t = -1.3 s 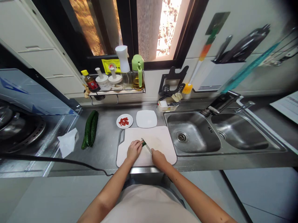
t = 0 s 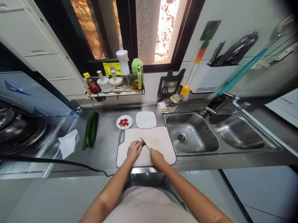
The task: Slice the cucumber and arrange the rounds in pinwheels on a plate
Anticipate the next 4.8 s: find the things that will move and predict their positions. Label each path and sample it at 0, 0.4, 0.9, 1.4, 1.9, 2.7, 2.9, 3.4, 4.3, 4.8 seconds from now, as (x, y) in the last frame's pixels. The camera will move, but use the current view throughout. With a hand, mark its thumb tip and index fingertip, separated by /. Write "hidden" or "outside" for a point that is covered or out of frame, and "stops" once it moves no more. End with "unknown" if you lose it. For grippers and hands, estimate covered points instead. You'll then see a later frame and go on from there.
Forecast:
kitchen knife with black handle: (148, 148) (149, 150) (145, 143) (147, 145) (150, 149) (152, 146) (152, 147) (155, 147) (157, 146) (157, 144)
thin cucumber round: hidden hidden hidden hidden hidden (146, 142) (146, 142) (143, 141) (128, 132) (128, 131)
left hand: (141, 145)/(143, 141) (141, 145)/(143, 141) (141, 145)/(143, 141) (141, 145)/(143, 141) (141, 144)/(143, 141) (137, 140)/(137, 137) (144, 142)/(144, 140) (143, 140)/(143, 141) (126, 132)/(126, 131) (128, 134)/(129, 132)
right hand: (154, 154)/(151, 152) (156, 158)/(153, 156) (150, 149)/(147, 147) (151, 149)/(149, 147) (155, 154)/(154, 153) (159, 149)/(156, 145) (158, 149)/(155, 145) (163, 150)/(159, 145) (166, 151)/(163, 146) (164, 149)/(162, 145)

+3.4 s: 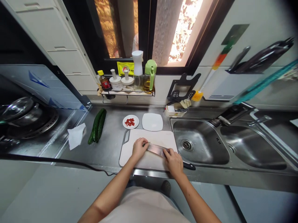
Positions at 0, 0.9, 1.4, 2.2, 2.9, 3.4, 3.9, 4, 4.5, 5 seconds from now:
kitchen knife with black handle: (159, 151) (162, 150) (162, 148) (158, 146) (151, 146) (151, 147) (153, 152) stops
thin cucumber round: (148, 144) (133, 132) stops
left hand: (148, 143)/(147, 143) (131, 132)/(131, 131) (134, 134)/(134, 132) (145, 145)/(146, 143) (146, 147)/(148, 144) stops
right hand: (167, 156)/(164, 150) (170, 157)/(167, 151) (169, 155)/(167, 150) (161, 151)/(161, 153) (155, 152)/(154, 151) (155, 154)/(154, 152) (158, 159)/(156, 156) (159, 160)/(157, 157) (157, 156)/(155, 153) (157, 157)/(155, 154)

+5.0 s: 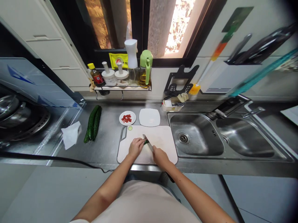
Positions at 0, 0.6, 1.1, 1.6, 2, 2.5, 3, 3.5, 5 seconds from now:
kitchen knife with black handle: (150, 146) (147, 141) (149, 145) (147, 142) (146, 141) (147, 141) (149, 145) (145, 139) (147, 141)
right hand: (155, 152)/(153, 150) (152, 147)/(150, 145) (154, 151)/(152, 149) (152, 148)/(149, 145) (152, 147)/(149, 144) (153, 149)/(150, 146) (155, 153)/(152, 150) (150, 146)/(147, 142) (153, 150)/(150, 146)

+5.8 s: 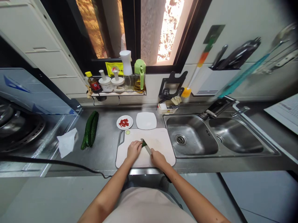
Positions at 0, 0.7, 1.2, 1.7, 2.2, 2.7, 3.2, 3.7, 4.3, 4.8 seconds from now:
kitchen knife with black handle: (148, 149) (153, 147) (152, 148) (153, 149) (157, 146) (157, 146) (157, 144) (157, 144) (156, 145) (156, 142)
short cut cucumber piece: (141, 145) (139, 147) (138, 147) (134, 146) stops
thin cucumber round: hidden (151, 145) (148, 143) (148, 145) (134, 136) (130, 132) stops
left hand: (141, 144)/(143, 142) (139, 145)/(140, 141) (142, 142)/(142, 139) (147, 145)/(148, 144) (134, 136)/(133, 136) (128, 132)/(128, 131) (130, 134)/(130, 133) (130, 133)/(130, 131) (130, 133)/(130, 131) (134, 138)/(135, 136)
right hand: (153, 154)/(151, 152) (160, 152)/(156, 146) (158, 151)/(154, 145) (159, 152)/(153, 146) (165, 151)/(161, 144) (166, 151)/(162, 144) (165, 149)/(161, 144) (165, 150)/(160, 144) (164, 149)/(159, 144) (160, 147)/(159, 145)

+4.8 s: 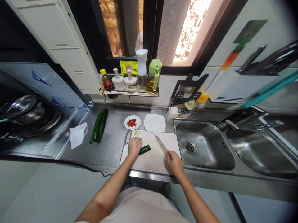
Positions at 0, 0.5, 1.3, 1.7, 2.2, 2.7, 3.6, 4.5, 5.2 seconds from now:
kitchen knife with black handle: (163, 147) (158, 148) (152, 148) (152, 148) (153, 150) (155, 155) (153, 152) (152, 150) (151, 149)
left hand: (141, 140)/(142, 138) (147, 152)/(148, 147) (147, 150)/(150, 146) stops
right hand: (168, 154)/(166, 152) (160, 153)/(159, 156) (156, 155)/(156, 155) (156, 156)/(156, 155) (157, 159)/(156, 156) (161, 165)/(158, 160) (158, 159)/(155, 156) (157, 157)/(154, 154) (156, 156)/(153, 153)

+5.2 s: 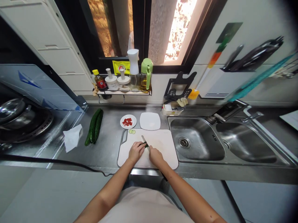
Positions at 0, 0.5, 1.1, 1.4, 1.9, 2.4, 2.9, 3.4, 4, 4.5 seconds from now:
kitchen knife with black handle: (148, 146) (149, 149) (147, 146) (147, 145) (149, 149) (149, 149) (146, 143) (149, 149) (152, 152) (156, 147)
right hand: (153, 152)/(150, 149) (154, 156)/(152, 153) (152, 152)/(149, 149) (152, 152)/(149, 148) (155, 157)/(152, 154) (155, 156)/(152, 153) (151, 150)/(148, 146) (154, 156)/(152, 153) (157, 159)/(155, 157) (162, 152)/(158, 145)

